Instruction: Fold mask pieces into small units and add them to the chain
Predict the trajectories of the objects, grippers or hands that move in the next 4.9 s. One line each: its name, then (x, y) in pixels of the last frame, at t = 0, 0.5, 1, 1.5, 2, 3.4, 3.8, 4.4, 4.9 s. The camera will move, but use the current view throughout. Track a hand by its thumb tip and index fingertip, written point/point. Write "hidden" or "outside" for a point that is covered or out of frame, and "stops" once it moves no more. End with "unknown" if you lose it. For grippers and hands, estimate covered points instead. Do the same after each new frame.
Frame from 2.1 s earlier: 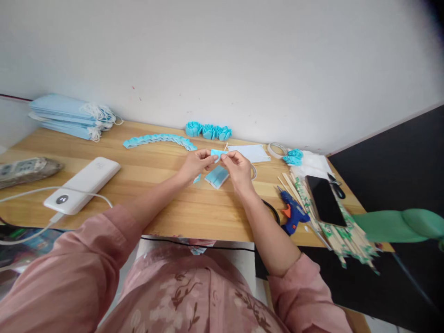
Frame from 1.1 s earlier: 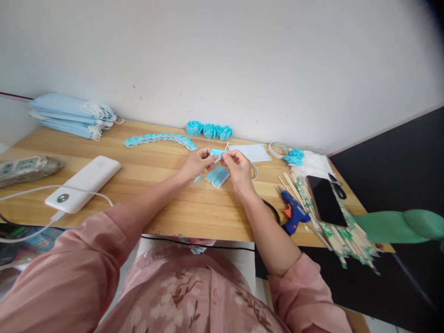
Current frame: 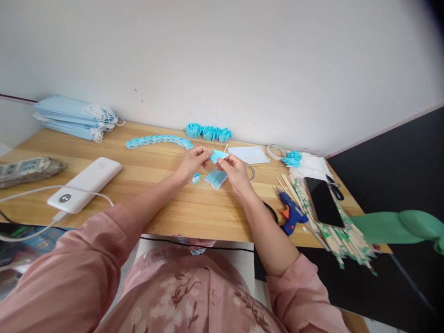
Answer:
left hand: (214, 150)/(210, 157) (219, 157)/(212, 161) (220, 159)/(212, 162) (219, 158)/(212, 162) (217, 159)/(212, 162) (217, 158)/(212, 161) (221, 159)/(216, 162) (219, 162)/(213, 166) (217, 162)/(213, 165)
right hand: (218, 159)/(220, 163) (217, 159)/(219, 164) (222, 156)/(224, 158) (222, 156)/(223, 154) (222, 158)/(223, 161) (219, 161)/(222, 153) (220, 160)/(223, 150) (222, 160)/(221, 152) (220, 160)/(222, 154)

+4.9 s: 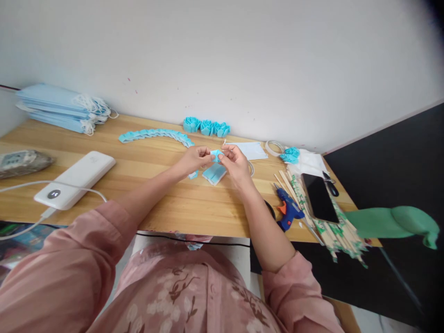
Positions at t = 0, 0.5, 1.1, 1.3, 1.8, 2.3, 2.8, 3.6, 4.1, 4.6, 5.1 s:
right hand: (218, 155)/(220, 149) (216, 157)/(218, 155) (216, 156)/(216, 155) (217, 156)/(217, 154) (219, 155)/(218, 156) (217, 156)/(217, 158) (215, 158)/(213, 156) (215, 158)/(215, 159) (218, 155)/(216, 153) (219, 154)/(219, 153) (229, 145)/(225, 153)

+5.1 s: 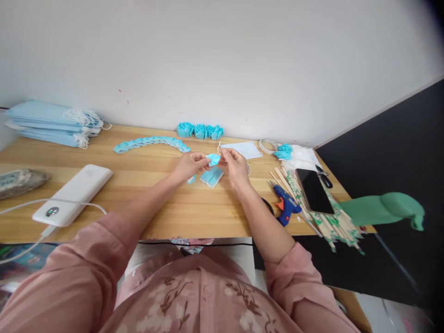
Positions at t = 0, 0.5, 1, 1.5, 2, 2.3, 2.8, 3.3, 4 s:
right hand: (223, 149)/(220, 156) (211, 158)/(215, 150) (211, 157)/(213, 159) (211, 159)/(211, 153) (216, 157)/(216, 149) (216, 158)/(215, 151) (213, 159)/(214, 149) (212, 159)/(215, 148) (213, 160)/(217, 147)

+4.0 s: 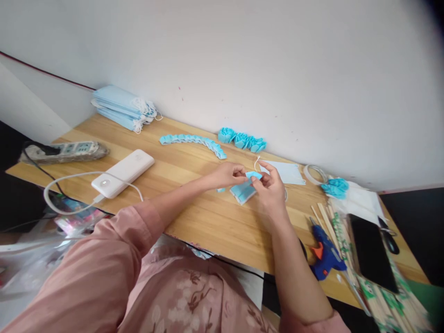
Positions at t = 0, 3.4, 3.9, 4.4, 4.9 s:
small blue mask fabric piece: (254, 176) hidden hidden hidden (242, 184)
left hand: (247, 178)/(246, 179) (197, 153)/(198, 148) (188, 154)/(187, 142) (195, 151)/(194, 147) (174, 148)/(179, 144)

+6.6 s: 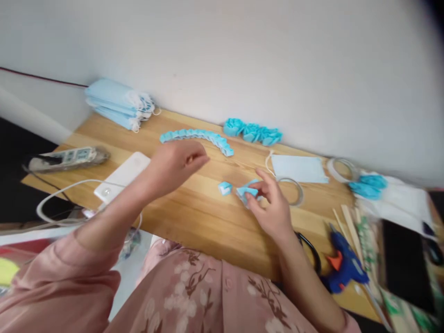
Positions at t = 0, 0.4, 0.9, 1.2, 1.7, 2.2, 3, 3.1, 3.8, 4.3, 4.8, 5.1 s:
small blue mask fabric piece: (247, 191) (254, 186) (266, 191) (271, 191) (262, 183) (264, 185) (265, 185) (266, 187) (269, 186) stops
small white tape piece: hidden hidden hidden hidden (283, 216) (284, 216) (300, 217) (297, 215) (274, 196) (269, 193) stops
left hand: (202, 153)/(200, 158) (245, 194)/(242, 189) (263, 202)/(253, 197) (268, 196)/(256, 196) (259, 187)/(249, 192) (259, 189)/(248, 193) (260, 189)/(250, 193) (261, 190)/(251, 194) (264, 193)/(254, 195) (266, 194)/(255, 198) (267, 192)/(258, 192) (265, 190)/(258, 189)
right hand: (247, 193)/(253, 171) (253, 188)/(262, 160) (265, 195)/(278, 162) (283, 193)/(295, 164) (305, 223)/(298, 217) (291, 222)/(288, 225) (299, 220)/(294, 219) (302, 220)/(296, 218) (279, 202)/(270, 198) (274, 199)/(265, 199) (272, 199)/(264, 195) (278, 204)/(272, 188)

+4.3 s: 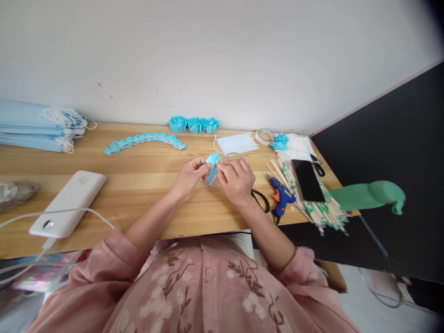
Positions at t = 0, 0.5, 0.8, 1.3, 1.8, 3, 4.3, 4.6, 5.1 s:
right hand: (220, 167)/(216, 170) (219, 167)/(214, 167) (222, 168)/(215, 158) (218, 165)/(218, 153) (224, 159)/(222, 148) (217, 166)/(218, 151) (218, 168)/(216, 158) (212, 166)/(214, 166) (211, 165)/(213, 165)

